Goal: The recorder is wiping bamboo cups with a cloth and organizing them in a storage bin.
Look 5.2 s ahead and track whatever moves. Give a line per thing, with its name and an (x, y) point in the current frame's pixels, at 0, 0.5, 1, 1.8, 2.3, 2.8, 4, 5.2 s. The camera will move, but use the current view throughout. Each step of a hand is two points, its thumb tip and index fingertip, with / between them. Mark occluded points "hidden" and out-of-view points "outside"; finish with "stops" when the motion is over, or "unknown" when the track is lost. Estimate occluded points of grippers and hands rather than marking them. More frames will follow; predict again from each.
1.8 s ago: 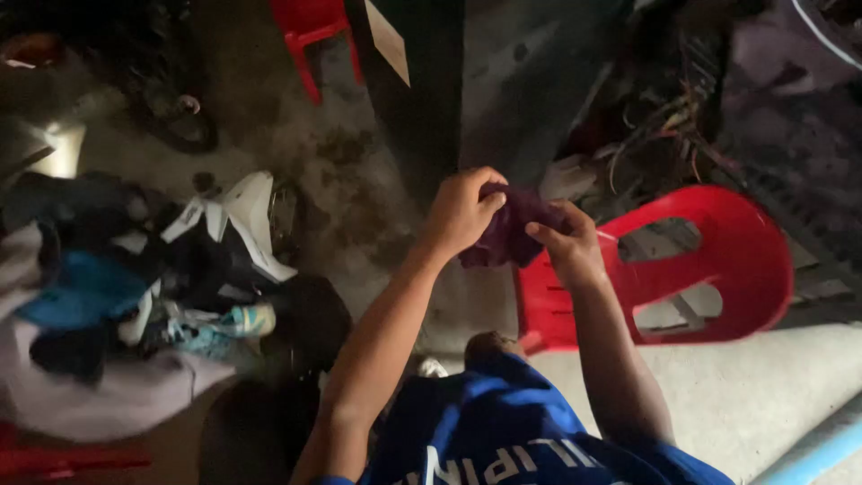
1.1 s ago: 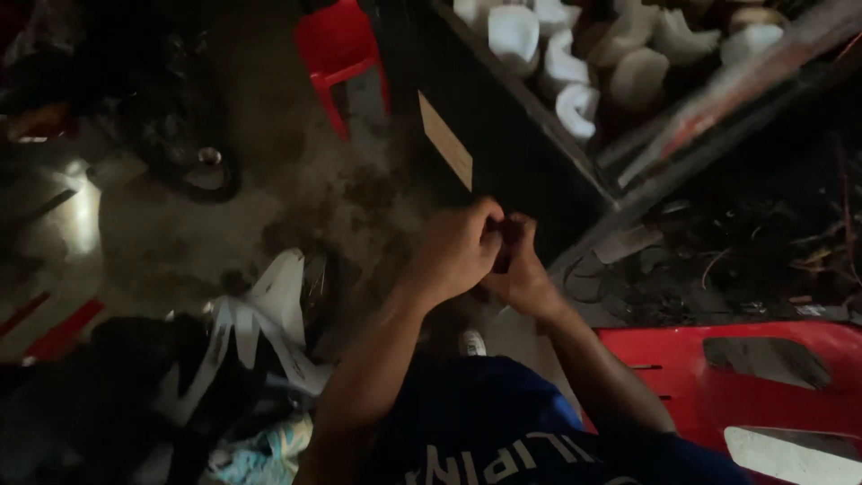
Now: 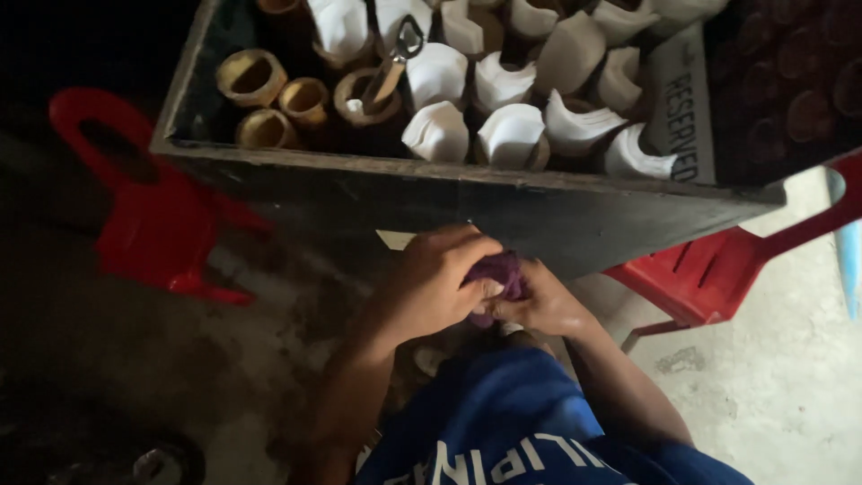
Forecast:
purple cloth: (496, 280) (535, 278) (594, 263) (706, 290) (738, 153) (732, 152) (770, 204) (653, 12)
laminated menu board: (788, 88) (788, 88) (788, 88) (788, 88) (683, 31) (710, 30) (734, 70) hidden
large bamboo cup: (250, 81) (250, 81) (250, 81) (250, 81) (250, 81) (250, 81) (250, 81) (297, 55)
left hand: (498, 288)/(498, 250) (576, 288)/(558, 248) (637, 272)/(620, 235) (707, 279)/(682, 227) (667, 132)/(638, 174) (708, 128)/(678, 155) (516, 82)/(527, 40) (304, 112)/(300, 74)
right hand: (487, 309)/(480, 285) (554, 344)/(516, 304) (595, 303)/(582, 270) (666, 308)/(679, 266) (726, 163)/(743, 111) (726, 164)/(732, 113) (751, 221)/(765, 174) (617, 57)/outside

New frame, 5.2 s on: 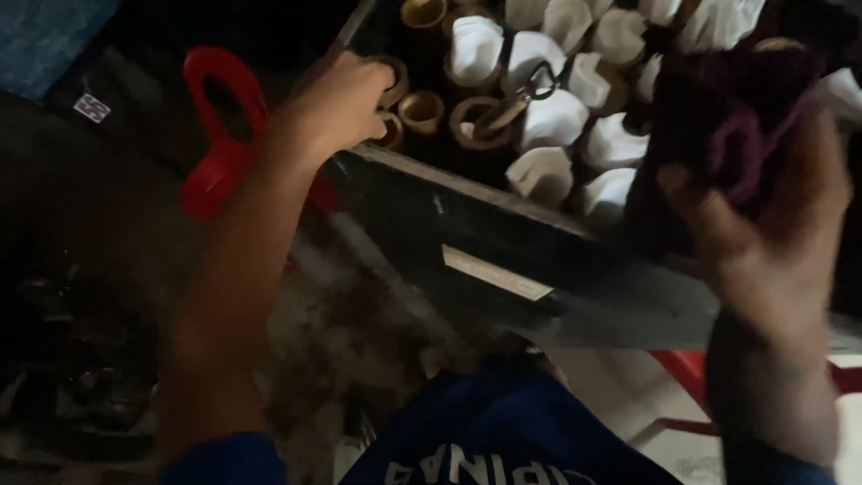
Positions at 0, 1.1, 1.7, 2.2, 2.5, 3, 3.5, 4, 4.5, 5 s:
purple cloth: (727, 148) (536, 114) (497, 101) (515, 208) (494, 191) (485, 178) (484, 10) (452, 30) outside (443, 19)
small bamboo cup: (422, 113) (422, 113) (422, 113) (390, 123) (373, 139) (379, 92) (399, 42) (403, 43) (424, 53) (426, 43)
medium bamboo cup: (387, 131) (387, 131) (321, 91) hidden hidden hidden hidden hidden hidden hidden
large bamboo cup: (384, 81) (408, 24) (356, 23) stops
left hand: (376, 124)/(381, 88) (426, 74)/(426, 46) (385, 186)/(372, 170) (425, 191)/(434, 146) (395, 177)/(426, 182) (389, 156)/(442, 121) (428, 34)/(448, 25) outside outside/(447, 9) outside/(429, 5)
right hand: (681, 178)/(741, 104) (516, 146)/(538, 74) (489, 146)/(507, 103) (513, 250)/(537, 173) (485, 225)/(509, 167) (484, 193)/(490, 154) (457, 55)/(479, 28) (387, 99)/outside (411, 58)/outside (377, 89)/outside

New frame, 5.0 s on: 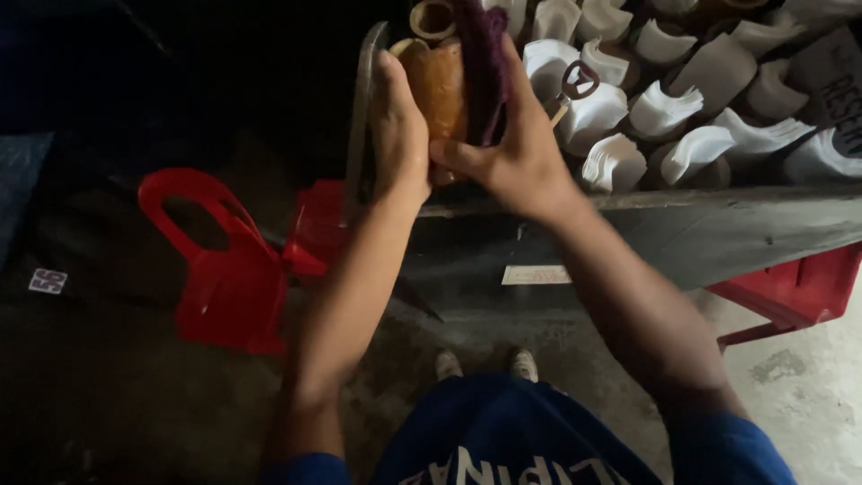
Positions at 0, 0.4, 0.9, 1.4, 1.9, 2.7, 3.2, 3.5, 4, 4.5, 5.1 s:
purple cloth: (488, 74) (493, 36) (479, 89) (443, 47) (419, 94) (517, 109) (553, 107) (556, 115) (495, 82) (434, 60) (470, 41)
small bamboo cup: (440, 101) (451, 107) (439, 104) (408, 95) (392, 79) (404, 74) (457, 163) (451, 191) stops
medium bamboo cup: hidden hidden hidden hidden hidden hidden hidden (410, 178) (444, 86) (410, 97) (441, 117)
left hand: (379, 70)/(400, 63) (459, 81)/(454, 61) (429, 88)/(429, 49) (413, 71)/(422, 45) (378, 67)/(440, 63) (410, 90)/(384, 45) (452, 195)/(463, 159) (384, 184)/(419, 148) (466, 66)/outside (395, 36)/(422, 59) (407, 53)/(432, 39)
right hand: (432, 164)/(476, 43) (493, 60)/(469, 61) (431, 159)/(444, 79) (452, 94)/(469, 38) (436, 159)/(427, 92) (519, 114)/(509, 96) (562, 120)/(552, 101) (567, 127)/(557, 110) (483, 116)/(520, 48) (427, 96)/(454, 22) (443, 78)/outside

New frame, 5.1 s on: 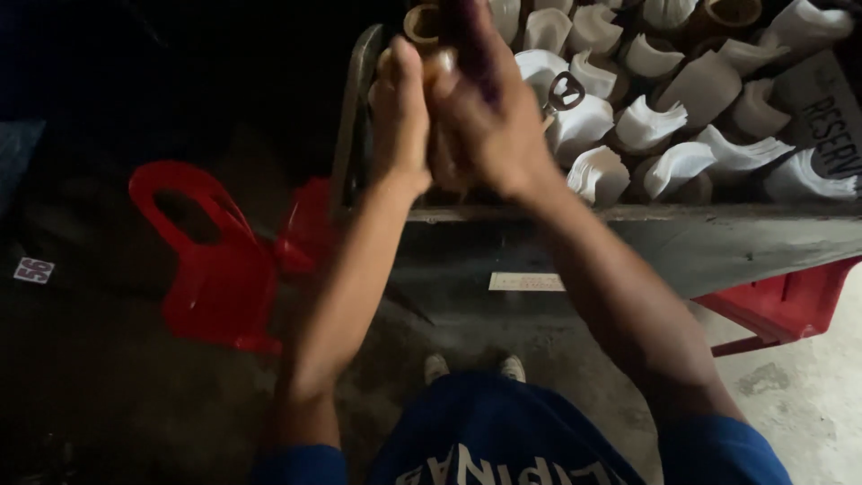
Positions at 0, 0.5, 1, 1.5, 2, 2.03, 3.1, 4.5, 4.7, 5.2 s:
purple cloth: (474, 47) (461, 60) (453, 44) (452, 95) (479, 66) (480, 68) (497, 86) (470, 102) (461, 66) (449, 52)
medium bamboo cup: (442, 121) (425, 110) (432, 121) (376, 87) (419, 127) (415, 127) (395, 207) stops
large bamboo cup: hidden hidden hidden hidden hidden hidden (408, 128) (433, 115) (427, 106) (407, 84)
left hand: (409, 57)/(434, 43) (366, 57)/(414, 40) (424, 67)/(408, 32) (300, 25)/(346, 18) (452, 141)/(409, 63) (449, 143)/(409, 70) (409, 124)/(408, 100) (401, 29)/(391, 76) (385, 26)/(372, 73) (333, 7)/(361, 37)
right hand: (446, 84)/outside (427, 112)/(433, 54) (453, 49)/(446, 51) (451, 107)/(453, 98) (493, 38)/(482, 55) (493, 43)/(483, 57) (510, 73)/(501, 73) (459, 27)/(451, 63) (412, 115)/(421, 63) (398, 79)/(399, 43)

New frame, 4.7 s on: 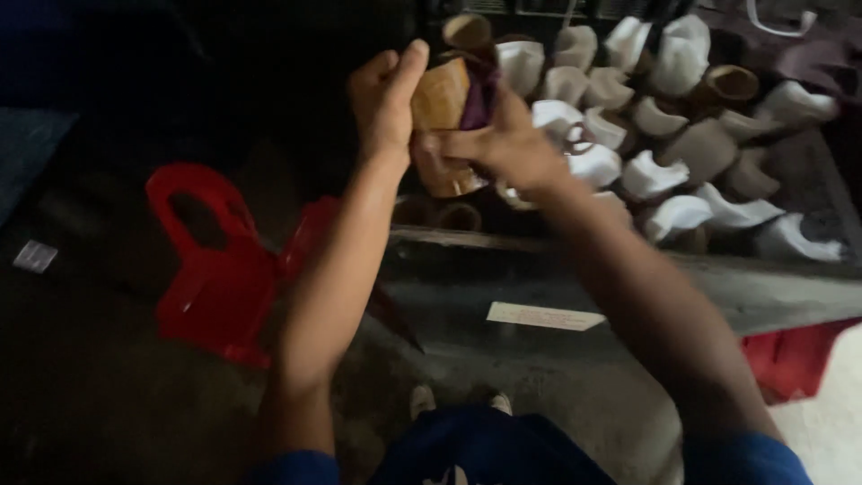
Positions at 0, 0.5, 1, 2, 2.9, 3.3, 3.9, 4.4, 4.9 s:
purple cloth: (481, 94) (472, 81) (479, 76) (478, 61) (486, 88) (459, 93) (497, 66) (521, 63) (518, 60)
large bamboo cup: (444, 128) (431, 107) (446, 115) (444, 119) (451, 111) (383, 81) (428, 139) (407, 183) (407, 183)
wide bamboo cup: (448, 88) (448, 88) (448, 88) (448, 88) (448, 88) (448, 88) (448, 88) (448, 88) (428, 108)
left hand: (414, 55)/(398, 95) (372, 34)/(391, 63) (418, 56)/(427, 48) (449, 86)/(430, 62) (453, 93)/(424, 61) (395, 65)/(386, 54) (444, 166)/(428, 63) (419, 173)/(398, 163) (409, 135)/(410, 109)
right hand: (435, 133)/(444, 90) (425, 100)/(426, 70) (472, 48)/(458, 84) (485, 51)/(467, 64) (478, 48)/(472, 35) (451, 127)/(458, 121) (494, 86)/(493, 74) (514, 78)/(514, 63) (517, 76)/(519, 73)

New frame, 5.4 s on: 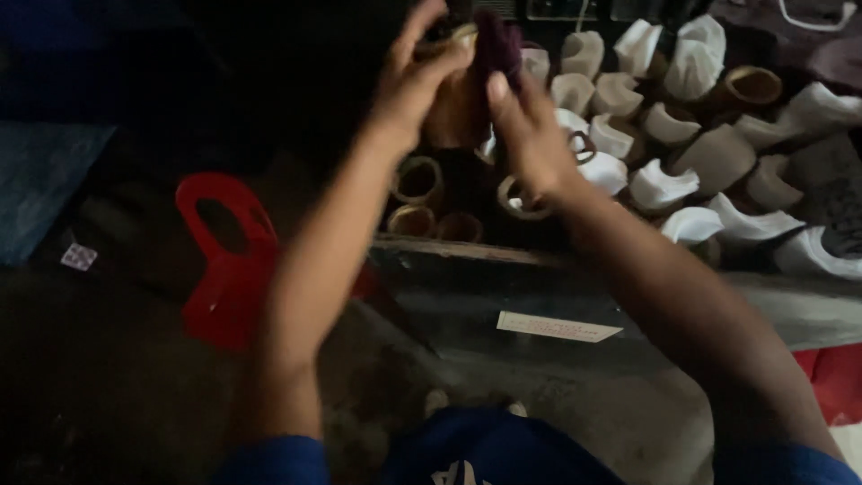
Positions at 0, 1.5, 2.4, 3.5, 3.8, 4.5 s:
purple cloth: (497, 54) (482, 48) (493, 56) (509, 51) (496, 63) (520, 95)
wide bamboo cup: (454, 92) (446, 98) (454, 68) (454, 96) (443, 74) (469, 114)
left hand: (472, 64)/(446, 14) (432, 57)/(451, 83) (449, 64)/(449, 70) (449, 78)/(456, 73) (453, 67)/(443, 53) (495, 86)/(481, 60)
right hand: (489, 83)/(484, 69) (450, 96)/(481, 37) (455, 78)/(495, 26) (493, 52)/(505, 10) (482, 84)/(495, 28) (523, 48)/(491, 89)

